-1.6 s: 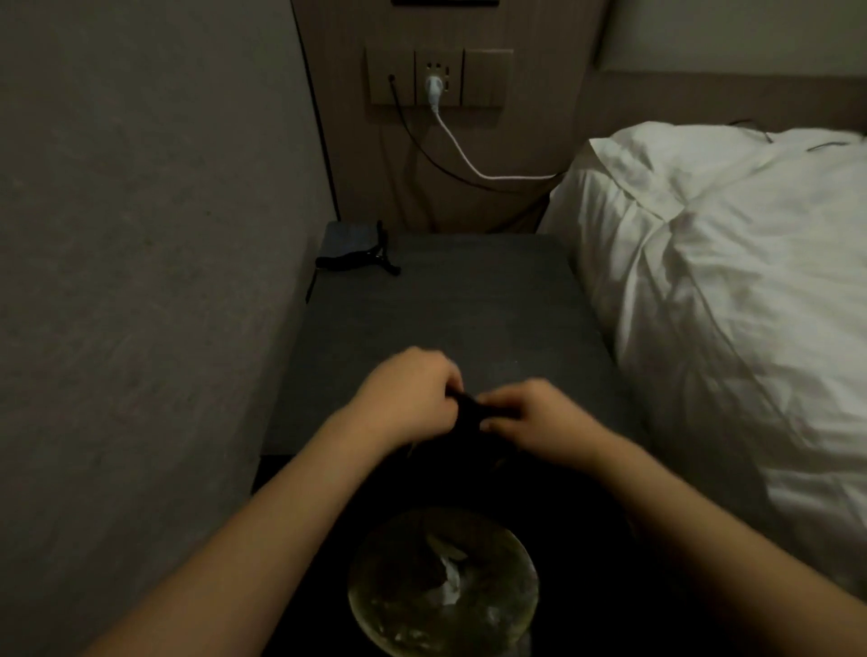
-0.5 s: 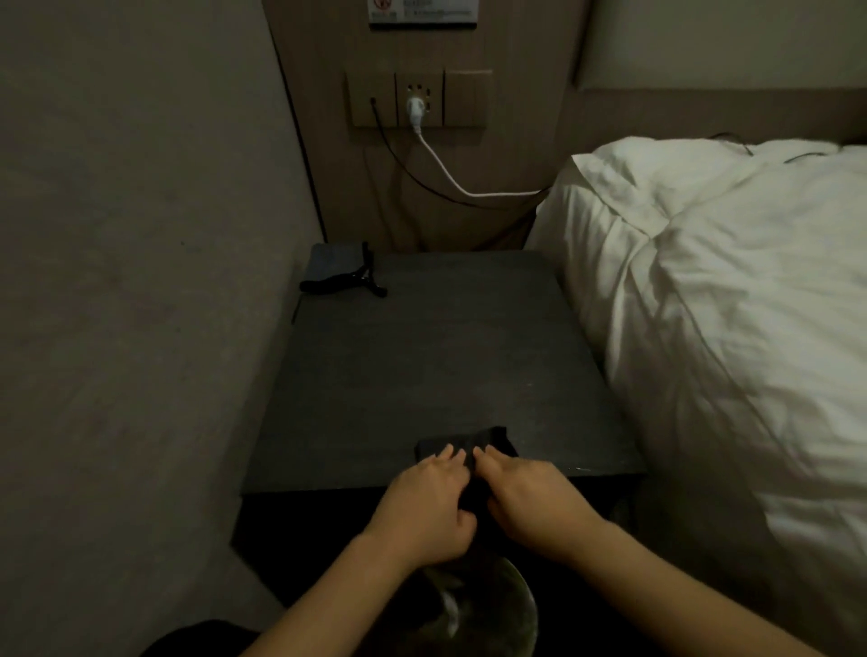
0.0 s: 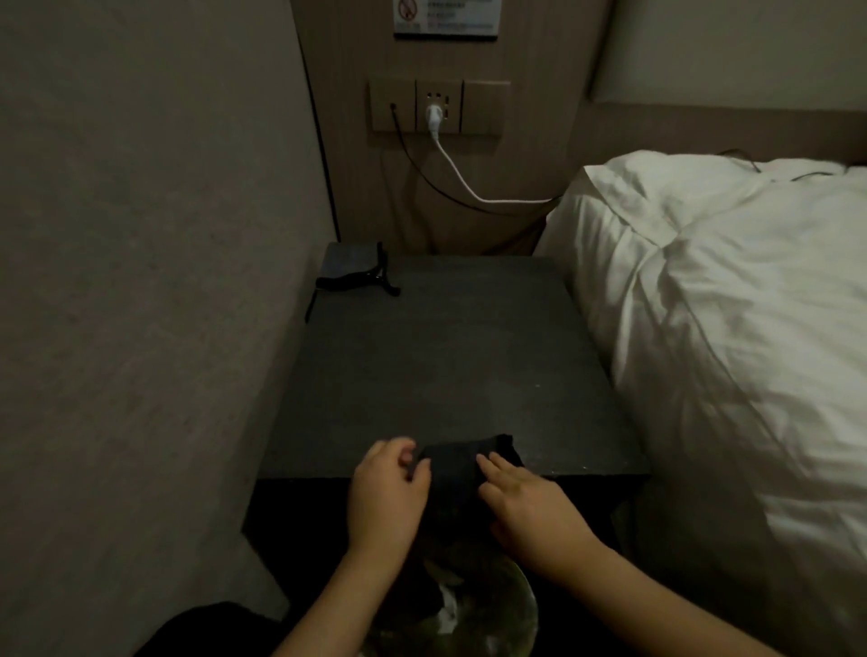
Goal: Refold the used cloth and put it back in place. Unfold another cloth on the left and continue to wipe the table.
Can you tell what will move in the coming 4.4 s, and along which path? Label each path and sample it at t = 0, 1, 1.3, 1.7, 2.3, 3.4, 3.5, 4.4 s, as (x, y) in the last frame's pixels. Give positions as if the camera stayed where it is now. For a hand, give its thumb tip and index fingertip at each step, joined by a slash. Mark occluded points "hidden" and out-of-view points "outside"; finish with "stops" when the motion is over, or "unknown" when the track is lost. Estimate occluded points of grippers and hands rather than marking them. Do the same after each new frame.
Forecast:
dark cloth with black trim: (461, 471) (467, 559) (485, 455) (519, 366) (478, 293) (346, 261) stops
gray cloth with black trim: (351, 265) (351, 265) (351, 265) (351, 265) (351, 265) (305, 200) (311, 203) (410, 255)
left hand: (425, 454)/(416, 443) (438, 521)/(440, 513) (453, 436)/(452, 428) (498, 337)/(495, 333) (464, 263)/(466, 255) (299, 212)/(296, 199) (304, 217)/(302, 203) (407, 281)/(402, 253)
right hand: (488, 528)/(478, 497) (495, 527)/(490, 519) (511, 446)/(518, 444) (541, 335)/(548, 336) (499, 284)/(492, 277) (349, 250)/(347, 249) (356, 258)/(360, 254) (417, 265)/(410, 249)

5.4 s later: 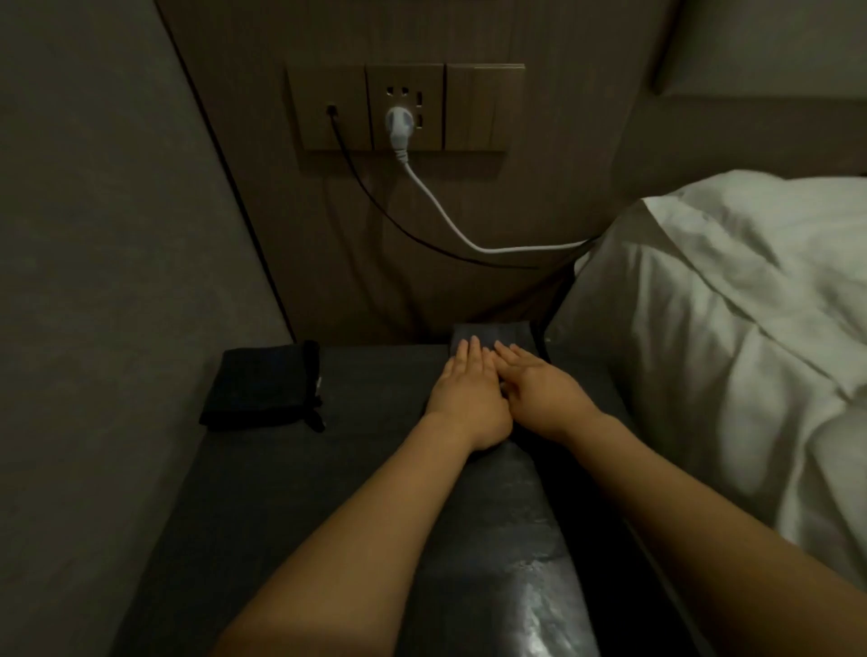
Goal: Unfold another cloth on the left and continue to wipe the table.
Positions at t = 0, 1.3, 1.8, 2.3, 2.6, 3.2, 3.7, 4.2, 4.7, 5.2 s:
gray cloth with black trim: (493, 358) (549, 434) (437, 475) (304, 489) (246, 496) (183, 544) (185, 571) (278, 585) (422, 572) (575, 549)
left hand: (501, 388)/(483, 340) (550, 479)/(532, 401) (445, 525)/(429, 435) (322, 545)/(309, 449) (269, 557)/(255, 460) (214, 584)/(191, 501) (216, 608)/(199, 525) (305, 616)/(284, 527) (437, 599)/(409, 509) (579, 578)/(543, 488)
right hand: (498, 382)/(485, 342) (555, 455)/(537, 402) (441, 491)/(432, 434) (314, 517)/(309, 448) (259, 529)/(260, 459) (204, 573)/(199, 506) (216, 616)/(217, 538) (301, 627)/(296, 544) (436, 605)/(419, 529) (583, 577)/(559, 509)

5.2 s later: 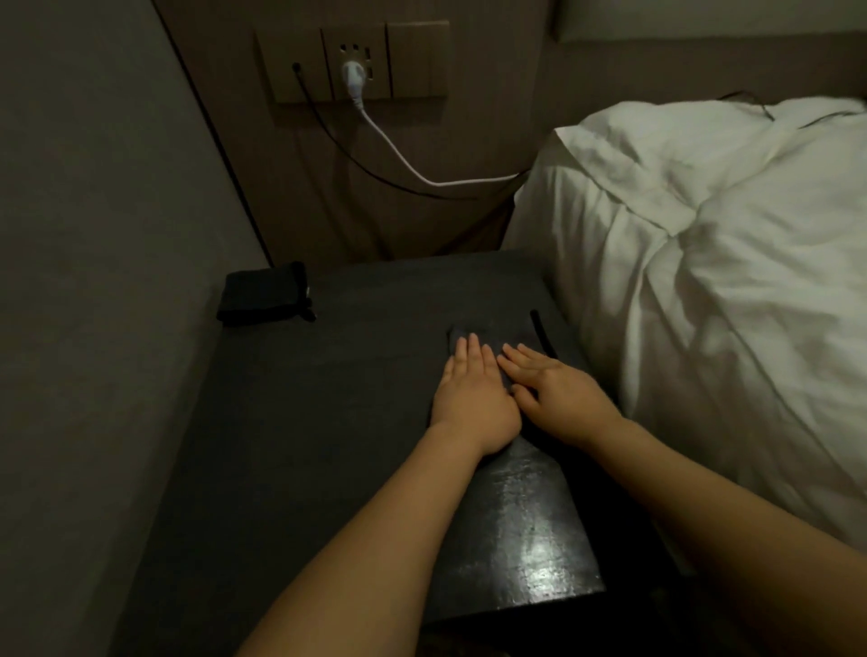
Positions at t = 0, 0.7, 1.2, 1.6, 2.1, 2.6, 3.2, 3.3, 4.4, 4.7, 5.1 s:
gray cloth with black trim: (499, 356) (550, 379) (531, 402) (451, 411) (338, 417) (221, 452) (208, 507) (223, 505) (510, 447) (559, 449) (597, 480)
left hand: (506, 384)/(482, 335) (556, 407)/(530, 354) (534, 429)/(508, 372) (454, 444)/(432, 388) (341, 451)/(320, 399) (227, 490)/(201, 434) (224, 546)/(192, 485) (237, 548)/(206, 485) (518, 480)/(490, 416) (563, 482)/(532, 416) (601, 522)/(571, 449)
right hand: (509, 384)/(494, 348) (562, 411)/(546, 368) (538, 428)/(522, 382) (453, 443)/(443, 396) (337, 452)/(331, 404) (226, 491)/(218, 436) (233, 545)/(209, 494) (248, 545)/(222, 496) (521, 480)/(500, 434) (567, 477)/(546, 433) (608, 520)/(588, 463)

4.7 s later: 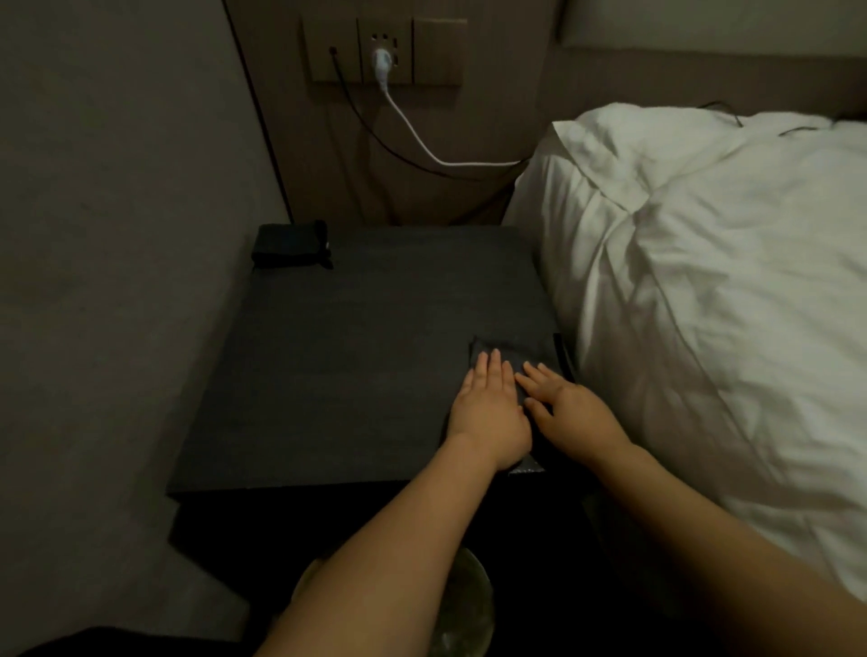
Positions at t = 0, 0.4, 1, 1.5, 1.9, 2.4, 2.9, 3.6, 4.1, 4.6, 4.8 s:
gray cloth with black trim: (520, 377) (546, 399) (528, 429) (416, 430) (306, 436) (228, 440) (227, 446) (488, 438) (544, 472) (406, 545) (393, 567)
left hand: (519, 399)/(502, 351) (544, 427)/(529, 375) (507, 464)/(510, 408) (387, 468)/(398, 412) (280, 482)/(289, 419) (202, 482)/(201, 424) (208, 488)/(208, 430) (462, 470)/(467, 413) (517, 501)/(527, 446) (382, 586)/(409, 515) (356, 582)/(384, 523)
right hand: (524, 398)/(513, 366) (551, 429)/(542, 389) (523, 460)/(523, 438) (406, 460)/(418, 457) (306, 466)/(314, 459) (249, 486)/(236, 451) (253, 488)/(229, 452) (523, 519)/(492, 457) (581, 558)/(549, 504) (433, 598)/(408, 553) (411, 578)/(389, 552)

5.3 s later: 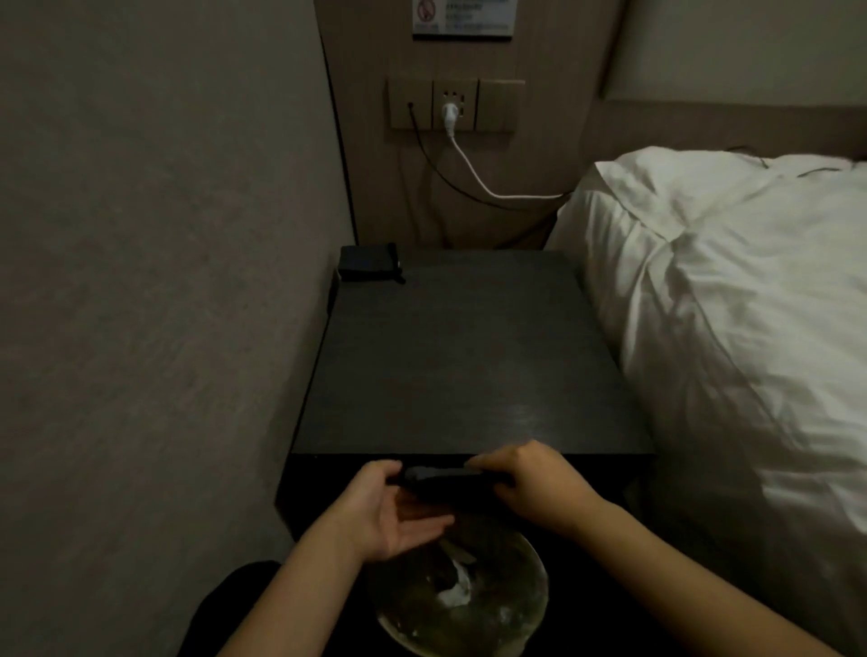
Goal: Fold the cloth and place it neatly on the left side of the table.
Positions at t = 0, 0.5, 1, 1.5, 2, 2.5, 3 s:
dark cloth with black trim: (370, 263) (370, 263) (371, 257) (431, 251) (433, 235) stops
gray cloth with black trim: (447, 480) (426, 302) (469, 252) (469, 213) (376, 256) (374, 264) (374, 255)
left hand: (411, 463)/(438, 486) (404, 291)/(414, 277) (382, 257)/(370, 239) (462, 271)/(450, 249) (351, 261)/(345, 264) (355, 275)/(343, 260) (384, 257)/(376, 242)
right hand: (488, 478)/(455, 459) (466, 290)/(448, 303) (488, 240)/(477, 234) (487, 198)/(476, 202) (393, 238)/(388, 243) (396, 254)/(401, 238) (388, 247)/(389, 237)

